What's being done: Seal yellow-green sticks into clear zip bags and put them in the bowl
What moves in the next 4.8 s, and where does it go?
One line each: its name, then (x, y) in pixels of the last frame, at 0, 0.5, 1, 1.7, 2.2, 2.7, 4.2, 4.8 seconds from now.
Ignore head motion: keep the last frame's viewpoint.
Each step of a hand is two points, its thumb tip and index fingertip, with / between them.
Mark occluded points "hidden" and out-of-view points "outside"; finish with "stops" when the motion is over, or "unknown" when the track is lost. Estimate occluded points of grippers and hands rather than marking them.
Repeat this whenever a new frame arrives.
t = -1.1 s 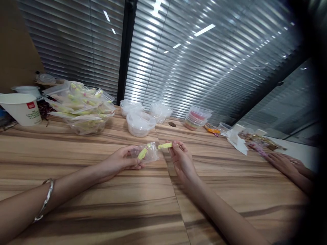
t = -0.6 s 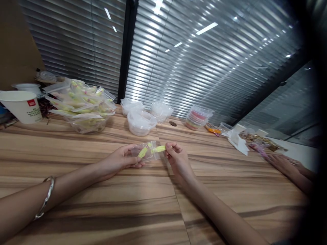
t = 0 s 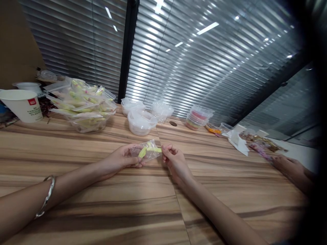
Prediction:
small clear zip bag with yellow-green pieces: (147, 152) (146, 151) (147, 152) (146, 152) (146, 150) (145, 150) (145, 157) (144, 169)
left hand: (146, 159)/(149, 149) (146, 159)/(150, 150) (145, 158)/(148, 148) (144, 157)/(147, 148) (143, 156)/(145, 145) (142, 155)/(145, 147) (142, 153)/(145, 154) (144, 159)/(146, 163)
right hand: (164, 146)/(165, 151) (159, 153)/(160, 151) (161, 153)/(165, 153) (158, 152)/(160, 152) (160, 151)/(159, 150) (160, 152)/(156, 149) (150, 163)/(150, 151) (147, 166)/(146, 163)

